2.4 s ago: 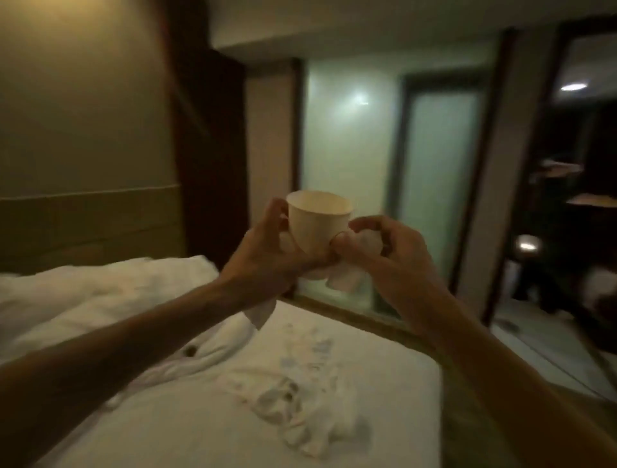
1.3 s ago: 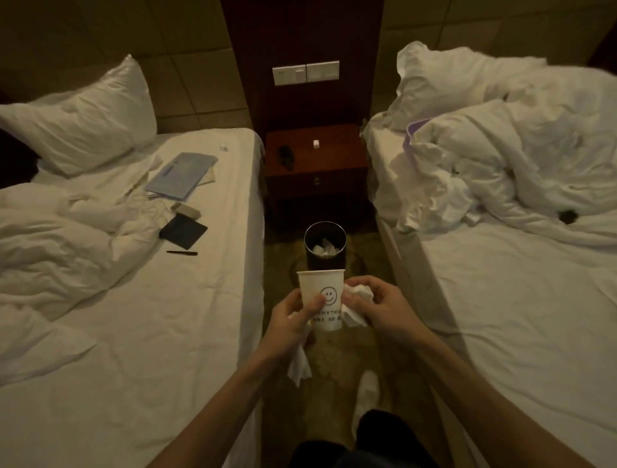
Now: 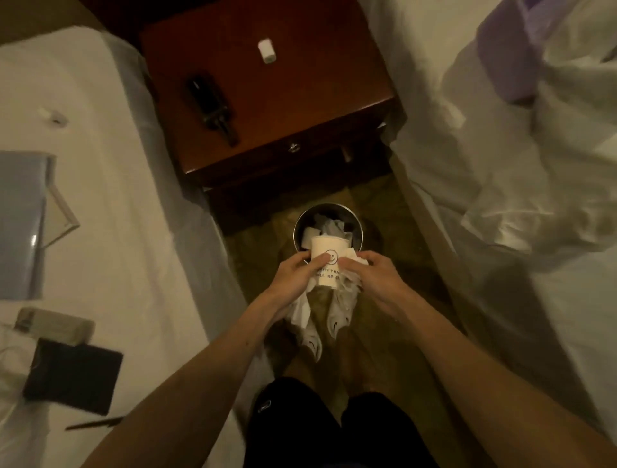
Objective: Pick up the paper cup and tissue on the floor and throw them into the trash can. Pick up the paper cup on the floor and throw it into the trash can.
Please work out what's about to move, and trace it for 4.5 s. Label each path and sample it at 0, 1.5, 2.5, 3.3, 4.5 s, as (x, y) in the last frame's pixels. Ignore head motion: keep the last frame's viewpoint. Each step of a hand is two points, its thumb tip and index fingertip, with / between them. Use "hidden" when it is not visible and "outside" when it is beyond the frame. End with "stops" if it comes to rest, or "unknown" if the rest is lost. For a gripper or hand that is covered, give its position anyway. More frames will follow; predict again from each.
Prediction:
left hand: (330, 256)/(323, 256) outside unknown
right hand: (336, 259)/(345, 256) outside unknown

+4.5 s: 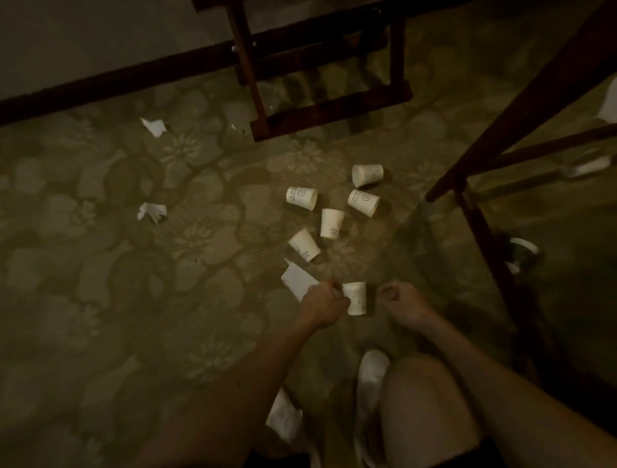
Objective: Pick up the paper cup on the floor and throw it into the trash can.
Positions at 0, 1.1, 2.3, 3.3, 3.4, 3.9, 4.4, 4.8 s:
doodle-patterned paper cup: (356, 298) (321, 222) (342, 227) hidden hidden hidden hidden outside
smiley paper cup: (305, 245) (304, 244) (308, 218) hidden hidden hidden hidden hidden
smiley paper cup: (332, 224) (333, 214) (357, 217) hidden hidden hidden hidden hidden
left hand: (348, 298)/(341, 287) (312, 237)/(289, 237) (313, 229)/(310, 206) unknown
right hand: (377, 304)/(376, 297) (305, 228)/(316, 219) (330, 233)/(335, 225) unknown

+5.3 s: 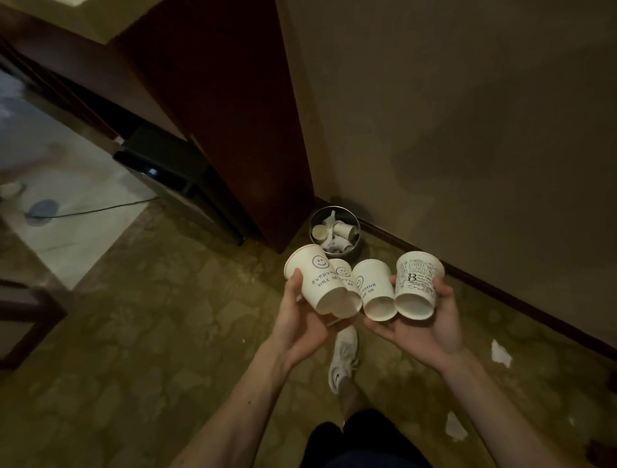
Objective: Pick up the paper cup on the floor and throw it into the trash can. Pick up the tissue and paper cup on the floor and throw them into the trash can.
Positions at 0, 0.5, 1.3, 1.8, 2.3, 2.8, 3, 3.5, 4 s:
doodle-patterned paper cup: (417, 285) (364, 251) (344, 231) (344, 231) hidden hidden hidden hidden hidden
smiley paper cup: (316, 278) (309, 226) (320, 216) (333, 225) hidden hidden hidden hidden hidden
smiley paper cup: (344, 288) (319, 250) (311, 234) (320, 221) (321, 223) (321, 223) hidden hidden hidden
smiley paper cup: (375, 289) (341, 255) (345, 246) (345, 246) hidden hidden hidden hidden hidden
left hand: (316, 271)/(343, 275) (307, 217)/(319, 231) (322, 213)/(322, 222) (332, 212)/(332, 218) (376, 240)/(364, 239) (462, 377)/(451, 367) (473, 406)/(466, 400) (468, 428)/(473, 432) (454, 421)/(453, 417)
right hand: (426, 279)/(384, 279) (347, 223)/(338, 236) (340, 221)/(335, 231) (349, 232)/(345, 233) (374, 261)/(381, 260) (451, 410)/(456, 413) (465, 429)/(469, 435) (464, 435)/(475, 444) (458, 429)/(464, 429)

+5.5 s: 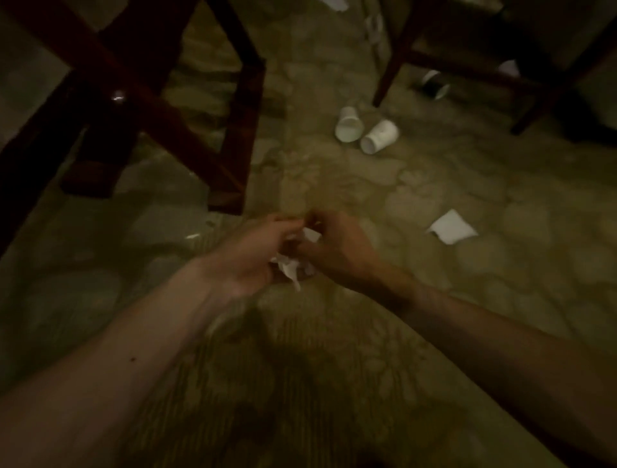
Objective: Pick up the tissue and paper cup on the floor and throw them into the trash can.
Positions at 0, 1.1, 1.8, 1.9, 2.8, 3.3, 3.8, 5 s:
smiley paper cup: (380, 136) (380, 136) (380, 136) (380, 136) (381, 153) outside hidden hidden
doodle-patterned paper cup: (349, 124) (349, 124) (349, 124) (349, 124) (349, 133) outside hidden hidden
flat white tissue: (452, 228) (425, 219) (397, 126) (377, 125) hidden hidden hidden hidden
small crumpled tissue: (288, 268) (433, 228) hidden hidden hidden hidden hidden hidden
left hand: (305, 223)/(323, 228) (440, 202)/(442, 216) (415, 112)/(407, 126) (390, 120)/(383, 130) (342, 142)/(345, 128) outside unknown
right hand: (279, 239)/(295, 234) (437, 220)/(431, 218) (412, 123)/(401, 127) (399, 132)/(393, 139) (373, 147)/(381, 154) outside unknown

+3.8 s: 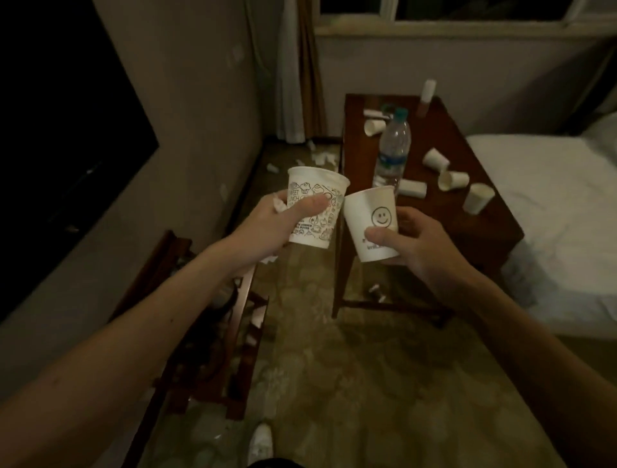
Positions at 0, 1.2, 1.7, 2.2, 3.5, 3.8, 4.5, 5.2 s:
smiley paper cup: (372, 223) (312, 164) (299, 163) (302, 147) (309, 223) (311, 196) (321, 67) (338, 45)
doodle-patterned paper cup: (314, 206) (259, 154) (274, 148) (288, 133) (302, 211) (301, 188) (302, 55) (324, 31)
flat white tissue: hidden (261, 159) (270, 150) (280, 132) hidden hidden hidden hidden
white paper cup: hidden (307, 204) (307, 204) (307, 204) (307, 204) (297, 185) (311, 64) hidden
long white tissue: (316, 217) (316, 217) (316, 217) (316, 217) (314, 215) (308, 197) (316, 56) (333, 38)
left hand: (328, 197)/(334, 209) (263, 145)/(268, 164) (278, 142)/(283, 159) (292, 127)/(295, 141) (298, 212)/(304, 209) (300, 189)/(300, 191) (305, 52)/(305, 60) (326, 27)/(329, 37)
right hand: (366, 231)/(377, 210) (308, 158)/(314, 163) (292, 159)/(295, 164) (297, 139)/(300, 150) (306, 220)/(315, 223) (305, 192)/(311, 197) (315, 59)/(319, 72) (333, 39)/(337, 47)

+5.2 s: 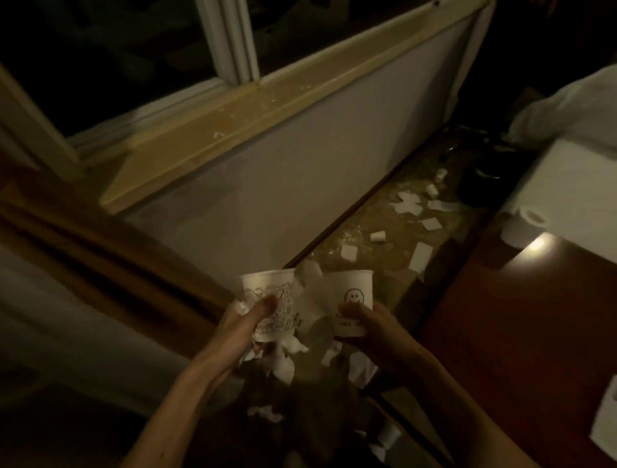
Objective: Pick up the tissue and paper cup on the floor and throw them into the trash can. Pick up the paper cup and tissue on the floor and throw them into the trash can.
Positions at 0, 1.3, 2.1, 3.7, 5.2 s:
smiley paper cup: (350, 302) (455, 96) (529, 84) hidden hidden
doodle-patterned paper cup: (269, 304) (417, 88) (505, 77) hidden hidden
long white tissue: (314, 291) (436, 112) (513, 87) hidden hidden
left hand: (278, 294)/(285, 293) (424, 75)/(424, 100) (513, 69)/(510, 87) (482, 147)/(474, 160) (436, 182)/(433, 184)
right hand: (336, 308)/(332, 299) (450, 84)/(447, 97) (519, 76)/(518, 88) (503, 153)/(506, 157) unknown

